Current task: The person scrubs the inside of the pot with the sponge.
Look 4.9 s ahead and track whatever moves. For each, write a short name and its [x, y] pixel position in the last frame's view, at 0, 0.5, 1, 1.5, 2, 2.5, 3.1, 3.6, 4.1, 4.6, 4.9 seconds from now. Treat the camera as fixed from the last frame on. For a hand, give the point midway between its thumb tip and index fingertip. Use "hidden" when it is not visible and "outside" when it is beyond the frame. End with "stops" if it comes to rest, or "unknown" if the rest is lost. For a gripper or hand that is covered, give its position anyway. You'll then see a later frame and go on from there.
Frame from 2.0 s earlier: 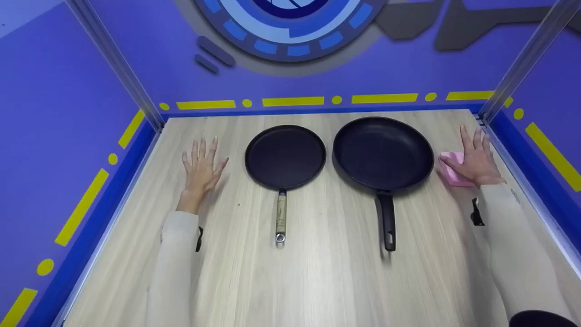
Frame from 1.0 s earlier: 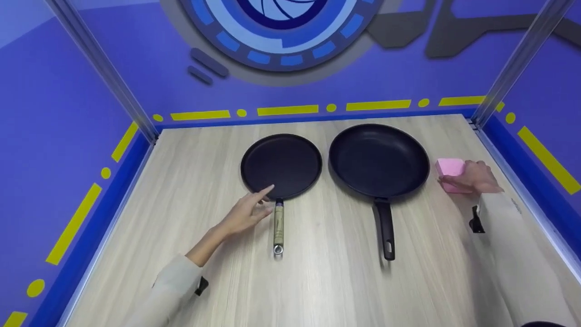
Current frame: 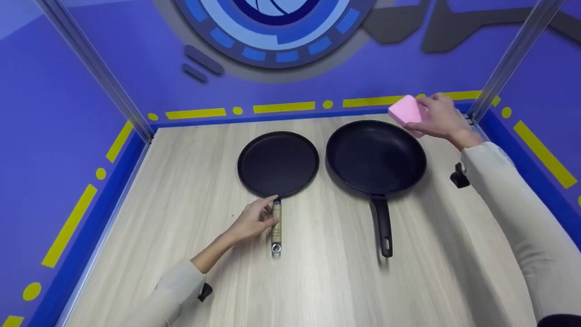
pink sponge: [409, 114] [332, 134] [301, 167] [294, 174] [282, 182] [274, 181] [262, 179] [253, 168] [253, 155] [275, 142] [267, 145]
right hand: [412, 119] [338, 137] [308, 173] [301, 179] [288, 189] [283, 192] [268, 191] [258, 179] [257, 165] [278, 150] [270, 153]

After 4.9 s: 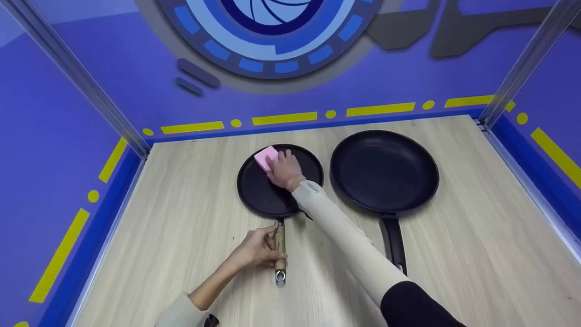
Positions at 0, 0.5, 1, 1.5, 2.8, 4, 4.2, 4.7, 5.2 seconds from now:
pink sponge: [268, 160] [255, 185] [260, 181] [274, 159] [282, 159] [269, 187] [283, 159] [282, 171] [277, 198]
right hand: [272, 168] [261, 192] [267, 191] [280, 169] [286, 167] [279, 194] [291, 171] [294, 179] [285, 205]

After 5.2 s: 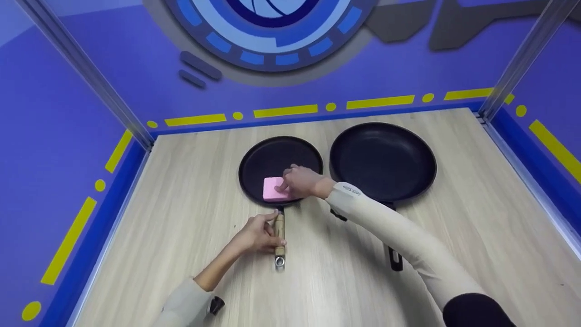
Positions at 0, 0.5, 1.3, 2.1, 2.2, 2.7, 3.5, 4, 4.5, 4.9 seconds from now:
pink sponge: [277, 188] [291, 149] [283, 184] [293, 158] [293, 163] [266, 187] [277, 189] [295, 166] [295, 160] [297, 173]
right hand: [285, 194] [300, 158] [291, 191] [304, 167] [302, 173] [280, 195] [289, 194] [307, 168] [307, 164] [305, 181]

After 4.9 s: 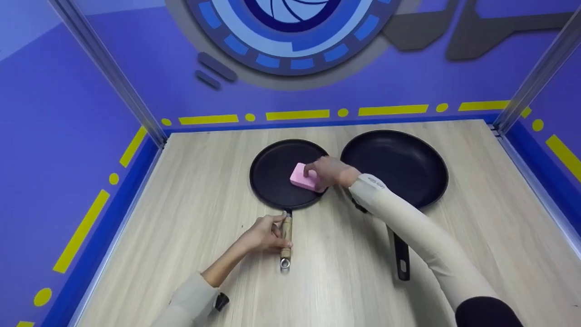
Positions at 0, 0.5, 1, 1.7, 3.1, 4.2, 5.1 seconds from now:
pink sponge: [306, 177] [274, 188] [266, 165] [293, 150] [283, 188] [346, 149] [383, 169]
left hand: [292, 231] [292, 232] [293, 232] [292, 230] [292, 232] [294, 232] [376, 237]
right hand: [314, 185] [284, 198] [273, 175] [298, 157] [291, 198] [357, 158] [388, 176]

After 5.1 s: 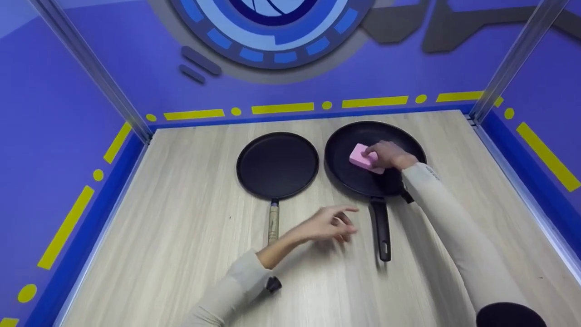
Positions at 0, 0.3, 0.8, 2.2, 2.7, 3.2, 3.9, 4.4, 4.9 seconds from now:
pink sponge: [366, 158] [365, 159] [366, 153] [408, 152] [393, 166] [377, 182] [342, 152] [357, 136] [379, 141]
left hand: [359, 221] [383, 225] [390, 223] [390, 224] [388, 221] stops
right hand: [371, 165] [370, 165] [370, 160] [414, 155] unknown

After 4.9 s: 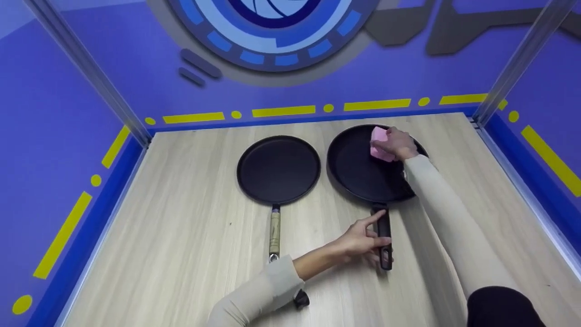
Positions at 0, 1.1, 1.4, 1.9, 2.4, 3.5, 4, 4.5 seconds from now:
pink sponge: [382, 144] [353, 158] [371, 146] [364, 155] [354, 160] [353, 170] [367, 162] [397, 161]
right hand: [382, 143] [355, 164] [374, 152] [368, 161] [362, 169] [356, 173] [369, 166] [400, 167]

